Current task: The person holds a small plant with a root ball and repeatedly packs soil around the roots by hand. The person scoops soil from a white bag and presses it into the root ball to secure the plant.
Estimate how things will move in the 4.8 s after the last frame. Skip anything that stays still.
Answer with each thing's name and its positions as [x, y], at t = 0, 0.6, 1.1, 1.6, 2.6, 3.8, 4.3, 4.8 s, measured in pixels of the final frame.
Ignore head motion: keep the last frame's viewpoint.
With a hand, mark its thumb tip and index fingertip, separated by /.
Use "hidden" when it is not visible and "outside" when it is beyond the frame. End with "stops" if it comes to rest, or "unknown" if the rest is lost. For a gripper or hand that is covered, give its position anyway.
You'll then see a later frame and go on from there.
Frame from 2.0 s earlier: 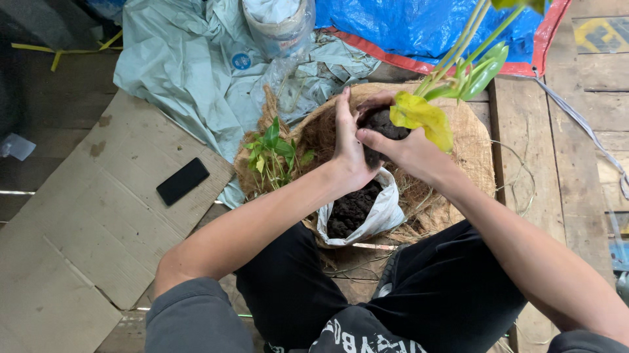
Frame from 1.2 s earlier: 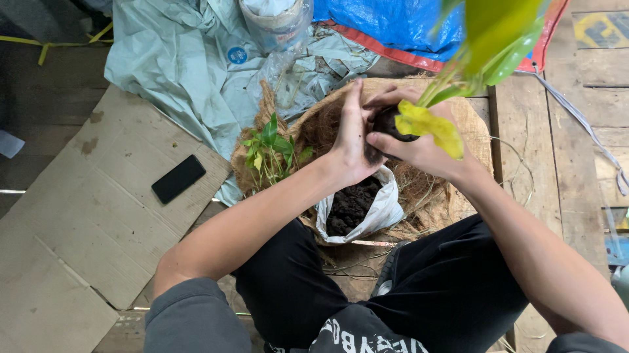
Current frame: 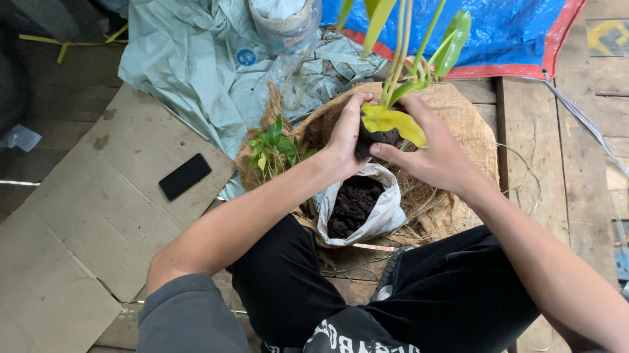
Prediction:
leafy plant with soil root ball: [376, 136] [373, 139] [371, 127] [372, 121] [371, 121] [389, 107] [371, 130] [366, 141]
left hand: [368, 93]/[391, 106] [363, 89]/[383, 92] [360, 85]/[379, 97] [354, 80]/[373, 92] [358, 88]/[373, 83] [348, 82]/[383, 74] [357, 80]/[388, 90] [364, 86]/[398, 98]
right hand: [372, 153]/[384, 106] [372, 153]/[378, 105] [375, 145]/[379, 107] [378, 137]/[381, 108] [381, 137]/[385, 105] [390, 130]/[393, 85] [378, 156]/[372, 109] [376, 165]/[362, 122]

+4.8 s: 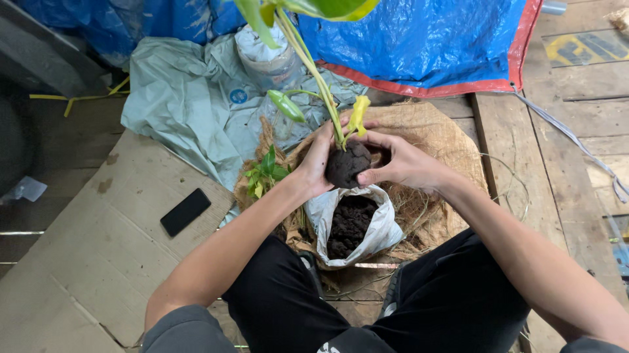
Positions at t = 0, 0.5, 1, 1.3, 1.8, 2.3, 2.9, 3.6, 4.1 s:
leafy plant with soil root ball: [348, 163] [349, 161] [350, 162] [350, 160] [346, 156] [343, 156] [339, 157] stops
left hand: [341, 114]/[374, 122] [334, 109]/[364, 116] [348, 124]/[373, 131] [347, 124]/[363, 132] [340, 117]/[363, 127] [336, 122]/[359, 136] [332, 124]/[353, 138] stops
right hand: [358, 185]/[343, 146] [360, 179]/[349, 144] [361, 180]/[352, 149] [360, 176]/[352, 140] [359, 175]/[369, 127] [385, 159]/[385, 147] [355, 216]/[363, 209] [353, 222]/[359, 210] [354, 222]/[361, 212]

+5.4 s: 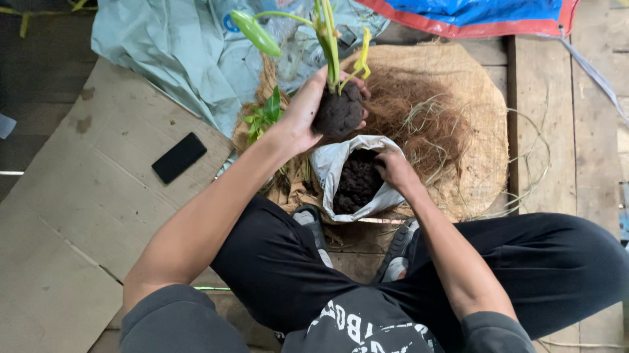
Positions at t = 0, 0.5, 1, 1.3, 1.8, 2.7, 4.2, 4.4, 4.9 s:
leafy plant with soil root ball: [339, 109] [336, 113] [340, 116] [339, 116] [342, 117] [342, 118] [360, 153] [358, 147] [349, 136]
clump of dark soil: hidden hidden hidden hidden hidden [377, 158] [405, 125] [397, 115] [382, 99]
left hand: [335, 67]/[359, 87] [338, 77]/[357, 89] [336, 74]/[360, 90] [337, 76]/[360, 90] [339, 73]/[362, 91] [341, 77]/[366, 91] [377, 109]/[393, 124] [370, 103]/[386, 117] [353, 93]/[372, 108]
right hand: [377, 168]/[375, 159] [380, 168]/[378, 161] [371, 198]/[366, 164] [377, 179]/[377, 153] [371, 179]/[371, 158] [370, 154]/[369, 150] [422, 141]/[401, 88] [421, 137]/[393, 69] [407, 135]/[404, 108]

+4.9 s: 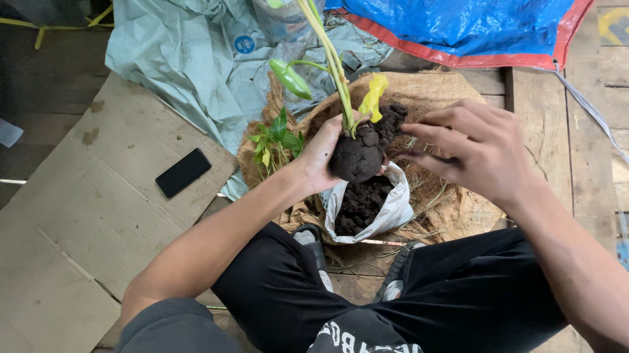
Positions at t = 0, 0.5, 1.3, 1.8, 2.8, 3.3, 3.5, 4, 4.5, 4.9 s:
leafy plant with soil root ball: [357, 154] [361, 157] [349, 145] [354, 149] [359, 156] [355, 173] [346, 198] [337, 224] [339, 183] [331, 160]
clump of dark soil: [390, 120] [398, 124] [383, 112] [387, 117] [396, 129] [408, 146] [419, 171] [438, 181] [421, 154] [398, 152]
left hand: [362, 114]/[379, 128] [363, 114]/[383, 131] [351, 105]/[368, 117] [359, 110]/[375, 121] [364, 118]/[383, 125] [361, 135]/[382, 145] [355, 163]/[372, 178] [346, 183]/[365, 187] [340, 144]/[365, 153] [324, 119]/[349, 127]
right hand: [414, 157]/[412, 131] [418, 152]/[415, 143] [462, 107]/[466, 91] [452, 111]/[457, 101] [398, 129]/[390, 120] [411, 144]/[402, 142] [420, 169]/[412, 163] [435, 183]/[428, 171] [423, 151]/[415, 138] [402, 151]/[391, 144]

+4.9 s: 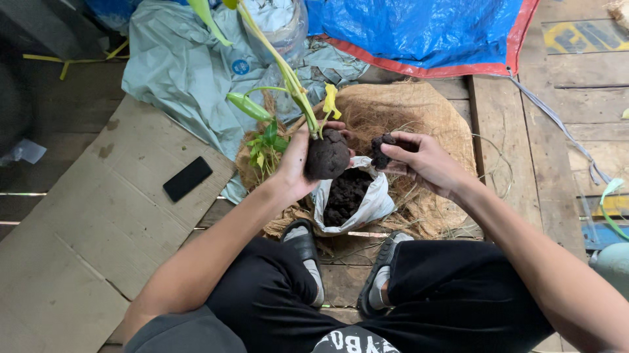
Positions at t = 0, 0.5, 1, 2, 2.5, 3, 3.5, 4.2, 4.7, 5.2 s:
leafy plant with soil root ball: [326, 154] [331, 120] [348, 108] [341, 125] [336, 119] [339, 108] [344, 105] [346, 109] [347, 110] [345, 116]
clump of dark soil: [383, 150] [389, 112] [400, 87] [387, 100] [380, 105] [378, 93] [375, 90] [362, 102] [361, 103] [361, 112]
left hand: [320, 119]/[341, 126] [319, 81]/[343, 92] [335, 74]/[358, 83] [335, 93]/[354, 101] [322, 86]/[350, 96] [324, 79]/[352, 86] [326, 76]/[348, 80] [332, 77]/[357, 85] [333, 77]/[358, 85] [340, 79]/[365, 93]
right hand: [386, 147]/[378, 144] [395, 104]/[384, 102] [401, 74]/[395, 57] [383, 97]/[376, 83] [388, 114]/[381, 91] [386, 103]/[386, 78] [380, 105]/[384, 75] [366, 124]/[366, 91] [363, 126]/[363, 91] [358, 124]/[360, 102]

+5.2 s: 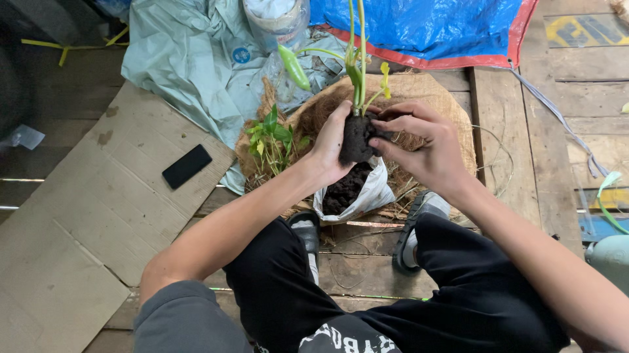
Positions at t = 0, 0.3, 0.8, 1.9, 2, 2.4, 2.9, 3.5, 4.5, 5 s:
left hand: [350, 99]/[375, 113] [345, 97]/[373, 108] [351, 102]/[376, 115] [338, 101]/[366, 104] [336, 102]/[367, 107] [338, 104]/[369, 110] [343, 96]/[371, 107] [347, 96]/[375, 108] [354, 104]/[379, 114] [347, 102]/[376, 110]
right hand: [374, 146]/[377, 124] [374, 145]/[375, 120] [376, 148]/[373, 130] [375, 150]/[377, 110] [376, 151]/[373, 117] [376, 155]/[375, 117] [378, 153]/[374, 113] [379, 158]/[369, 124] [374, 154]/[372, 137] [384, 147]/[383, 134]

